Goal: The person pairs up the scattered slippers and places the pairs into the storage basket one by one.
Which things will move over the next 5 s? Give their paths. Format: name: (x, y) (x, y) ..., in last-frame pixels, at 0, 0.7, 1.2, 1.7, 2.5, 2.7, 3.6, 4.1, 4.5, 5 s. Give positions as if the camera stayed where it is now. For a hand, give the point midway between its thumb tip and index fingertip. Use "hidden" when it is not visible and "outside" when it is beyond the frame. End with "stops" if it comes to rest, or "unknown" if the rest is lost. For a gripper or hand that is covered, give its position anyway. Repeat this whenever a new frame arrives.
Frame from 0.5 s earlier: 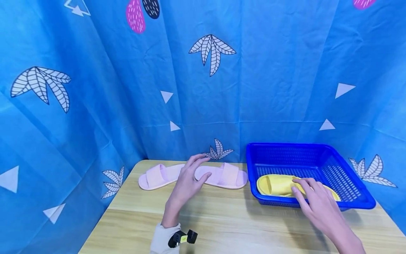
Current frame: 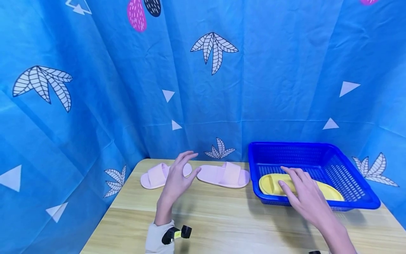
left hand: (197, 162) (183, 160) (176, 160) (171, 161) (165, 161) (165, 162) (164, 168) stops
right hand: (278, 176) (260, 169) (250, 167) (241, 164) (232, 164) (230, 165) (222, 168) (221, 168) (218, 168) (218, 169)

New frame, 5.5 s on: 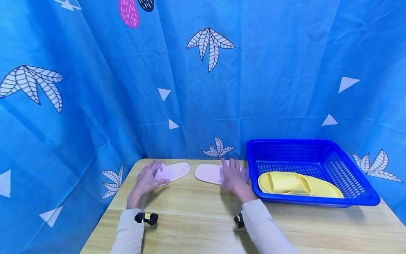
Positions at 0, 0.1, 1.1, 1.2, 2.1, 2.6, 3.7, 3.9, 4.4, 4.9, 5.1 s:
pink slipper: (164, 174) (164, 174) (164, 175) (164, 175) (160, 175) (160, 169) (166, 164) (167, 163) (173, 159) (182, 159) (186, 159)
pink slipper: (220, 174) (220, 174) (221, 175) (220, 175) (219, 163) (220, 158) (242, 162) (246, 163) (258, 160) (266, 159) (269, 160)
left hand: (162, 171) (162, 172) (159, 173) (159, 174) (153, 174) (153, 169) (160, 164) (161, 163) (168, 160) (176, 160) (180, 160)
right hand: (220, 172) (221, 173) (221, 174) (220, 174) (217, 162) (219, 157) (243, 163) (248, 163) (261, 163) (270, 162) (273, 164)

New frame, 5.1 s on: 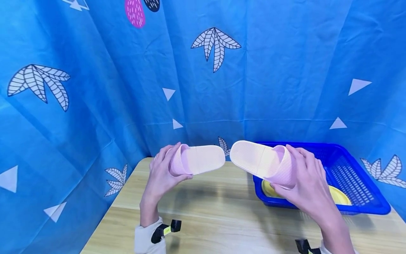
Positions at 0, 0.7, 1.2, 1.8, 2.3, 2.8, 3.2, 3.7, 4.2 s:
pink slipper: (188, 160) (194, 161) (198, 162) (200, 163) (204, 165) (207, 166) (209, 167) (213, 169) (213, 169)
pink slipper: (273, 164) (276, 165) (273, 167) (269, 168) (265, 169) (262, 171) (259, 172) (255, 174) (250, 175)
left hand: (182, 161) (189, 161) (193, 162) (195, 163) unknown
right hand: (277, 168) (280, 168) (277, 169) (272, 171) (269, 172) (266, 172) (263, 174) (258, 176) (254, 177)

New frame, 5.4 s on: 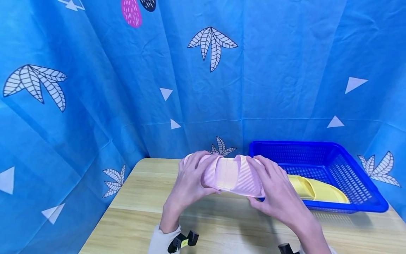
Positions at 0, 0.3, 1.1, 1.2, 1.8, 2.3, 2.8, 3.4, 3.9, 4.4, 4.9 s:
pink slipper: (217, 174) (219, 175) (220, 175) (221, 176) (219, 175) (218, 173) (217, 172) (217, 171) (221, 168) (223, 168) (239, 165)
pink slipper: (235, 176) (233, 176) (231, 177) (231, 177) (230, 176) (229, 173) (228, 172) (228, 170) (231, 167) (233, 165) (250, 161)
left hand: (217, 175) (220, 177) (221, 178) (222, 178) (221, 176) (219, 174) (217, 173) (217, 172) (220, 171) (224, 169) (239, 164)
right hand: (245, 179) (243, 180) (240, 180) (239, 180) (238, 179) (249, 177) (273, 180) (296, 192) (312, 200) (316, 203) (318, 204)

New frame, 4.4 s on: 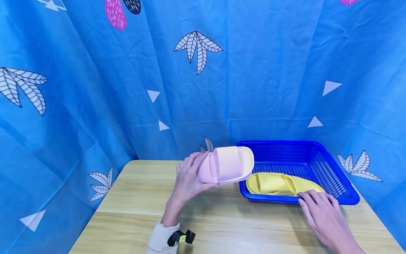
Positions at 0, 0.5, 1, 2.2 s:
pink slipper: (211, 169) (226, 165) (241, 156) (273, 161)
pink slipper: (220, 166) (236, 161) (250, 151) (283, 159)
left hand: (211, 169) (226, 164) (240, 154) (272, 160)

